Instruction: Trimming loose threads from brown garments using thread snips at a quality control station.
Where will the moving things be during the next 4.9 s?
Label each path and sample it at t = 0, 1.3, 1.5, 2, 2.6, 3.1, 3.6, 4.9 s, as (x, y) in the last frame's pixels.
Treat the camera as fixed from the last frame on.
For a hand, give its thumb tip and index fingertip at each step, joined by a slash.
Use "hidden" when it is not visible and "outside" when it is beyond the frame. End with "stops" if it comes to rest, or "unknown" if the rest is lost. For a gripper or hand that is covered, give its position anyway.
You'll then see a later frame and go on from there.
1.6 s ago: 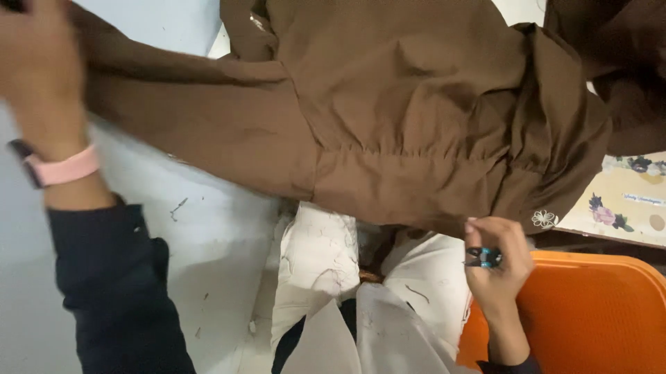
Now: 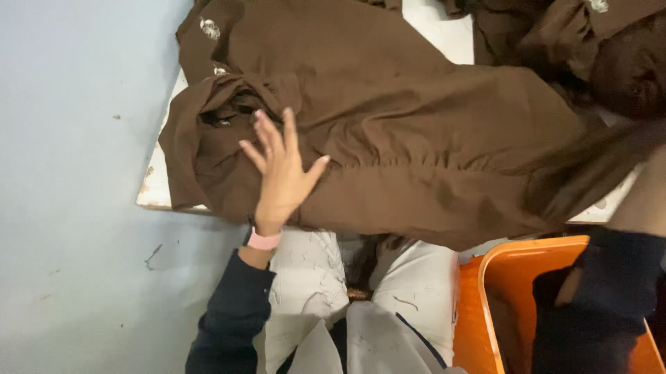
brown long-sleeved garment: (401, 130) (361, 129) (358, 131) (360, 143) (353, 143) (351, 144) stops
teal and black thread snips: hidden (488, 194) (467, 217) (391, 261) (441, 253) (378, 263) (354, 263) (376, 261)
left hand: (328, 162)/(288, 109) (317, 186)/(303, 172) (311, 188)/(304, 185) (315, 223)/(314, 216) (333, 244)/(311, 231) (319, 249)/(326, 232) (326, 260)/(333, 243) (339, 258)/(336, 256)
right hand: (653, 69)/(659, 46) (473, 204)/(485, 181) (454, 220)/(471, 201) (358, 257)/(361, 244) (428, 221)/(429, 232) (363, 264)/(374, 253) (348, 260)/(353, 258) (366, 259)/(370, 254)

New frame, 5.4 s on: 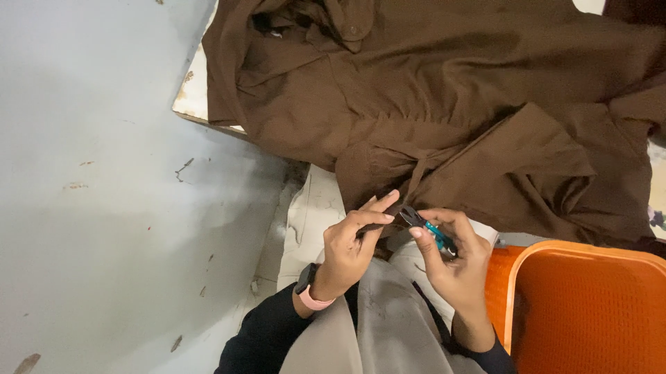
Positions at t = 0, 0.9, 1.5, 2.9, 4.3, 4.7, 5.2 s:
teal and black thread snips: (429, 229) (444, 238) (450, 229) (466, 246) (440, 274) (442, 229) (433, 227)
left hand: (384, 219)/(389, 218) (398, 228)/(402, 228) (415, 308)/(425, 314) (420, 243)/(416, 224) (392, 200)/(400, 190) (400, 210)/(411, 196) (399, 213)/(407, 200)
right hand: (415, 227)/(422, 218) (418, 229)/(436, 201) (427, 228)/(430, 224) (449, 236)/(459, 225) (398, 289)/(419, 253) (438, 223)/(442, 222) (439, 227)/(438, 220)

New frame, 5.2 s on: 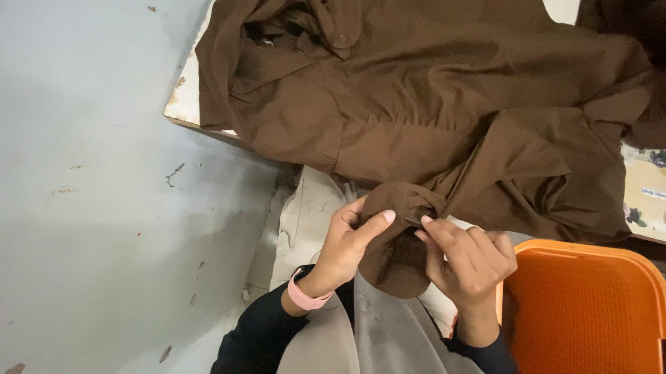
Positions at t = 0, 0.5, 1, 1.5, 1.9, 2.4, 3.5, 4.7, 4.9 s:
teal and black thread snips: (423, 225) (438, 223) (439, 225) (481, 230) (439, 231) (444, 234) (446, 247) (432, 262) (431, 262)
left hand: (390, 213)/(398, 200) (400, 221)/(409, 209) (402, 222)/(400, 232) (407, 223)/(406, 212) (398, 219)/(404, 221) (402, 236)/(412, 235) (391, 257)/(391, 269) (397, 291)/(398, 284) (396, 295)/(395, 286)
right hand: (428, 226)/(428, 219) (429, 219)/(434, 214) (425, 220)/(433, 211) (454, 206)/(449, 206) (417, 232)/(427, 223) (420, 226)/(429, 224) (419, 246)/(424, 247) (430, 258)/(448, 264) (429, 258)/(448, 264)

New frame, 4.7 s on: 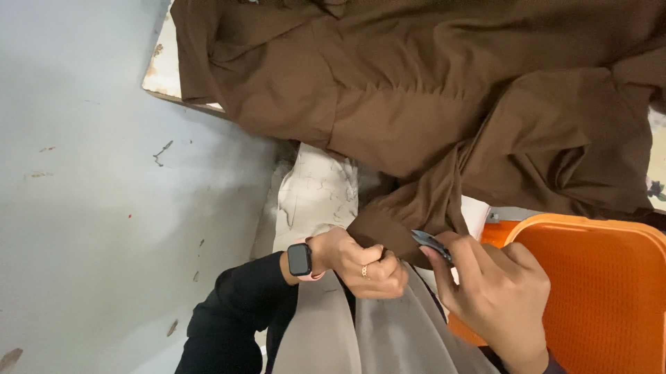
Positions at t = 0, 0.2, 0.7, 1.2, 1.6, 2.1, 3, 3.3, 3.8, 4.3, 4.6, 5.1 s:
brown long-sleeved garment: (429, 57) (427, 58) (428, 58) (428, 56) (430, 55) (428, 52) (428, 56) (427, 56) (425, 56) (421, 54) (430, 53) (442, 46)
teal and black thread snips: (433, 245) (432, 245) (475, 251) (495, 270) (481, 261) (474, 261) (450, 253) (447, 250) (449, 248) (449, 246) (494, 253) (452, 227)
left hand: (396, 275)/(396, 267) (394, 279)/(393, 269) (393, 285)/(395, 276) (400, 255)/(396, 255) (401, 261)/(402, 258) (405, 263)/(403, 259) (400, 255)/(394, 258) (403, 257)/(396, 258) (398, 259)/(397, 253) (395, 243)/(391, 251) (356, 200)/(361, 165) (413, 220)/(409, 164)
right hand: (431, 241)/(451, 247) (430, 240)/(450, 247) (435, 257)/(456, 235) (467, 247)/(462, 242) (465, 235)/(457, 235) (457, 238)/(454, 244) (430, 244)/(443, 252) (428, 239)/(442, 248) (429, 241)/(444, 244) (431, 234)/(444, 242) (463, 234)/(485, 239) (419, 212)/(420, 202)

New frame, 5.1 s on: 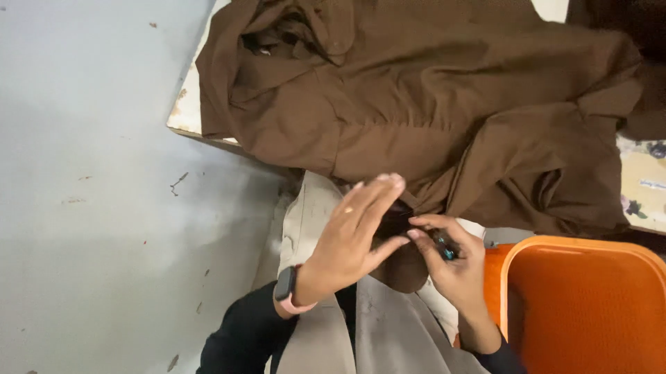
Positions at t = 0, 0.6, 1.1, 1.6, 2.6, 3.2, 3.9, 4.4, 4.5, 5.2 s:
brown long-sleeved garment: (425, 91) (433, 88) (429, 63) (425, 65) stops
teal and black thread snips: (444, 245) (514, 211) (471, 144) (471, 144) (451, 132) (444, 126) (454, 144) (460, 127) (459, 127) (447, 121)
left hand: (408, 238)/(402, 187) (431, 214)/(443, 215) (424, 124)/(435, 111) (418, 125)/(433, 118) (414, 129)/(432, 124) (416, 129)/(435, 123) (424, 135)/(436, 117) (417, 130)/(431, 114) stops
right hand: (414, 232)/(414, 222) (491, 208)/(494, 194) (445, 136)/(461, 116) (430, 133)/(438, 130) (452, 136)/(459, 129) (446, 130)/(458, 123) (446, 132)/(442, 123) (455, 127)/(461, 124) (449, 126)/(458, 123) (456, 129)/(460, 119)

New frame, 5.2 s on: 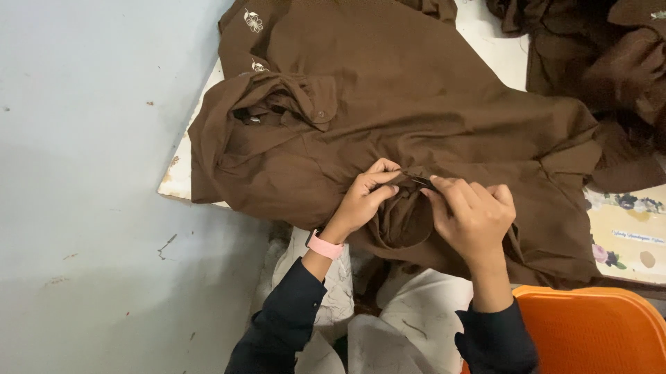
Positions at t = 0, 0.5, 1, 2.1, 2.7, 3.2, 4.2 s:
brown long-sleeved garment: (400, 134) (401, 135) (401, 136) (394, 150) (395, 150) (391, 156) (393, 162)
teal and black thread snips: (424, 183) (417, 180) (419, 181) (424, 242) (435, 257) (434, 297) (423, 342)
left hand: (398, 189)/(412, 174) (397, 190)/(411, 174) (397, 190)/(411, 176) (392, 269)/(373, 241) (299, 241)/(291, 228) (348, 260)/(336, 269) (392, 304)/(397, 299)
right hand: (433, 190)/(435, 181) (435, 184)/(431, 182) (435, 184)/(433, 185) (403, 241)/(404, 248) (402, 243)/(410, 234) (413, 268)/(401, 265) (433, 314)/(425, 315)

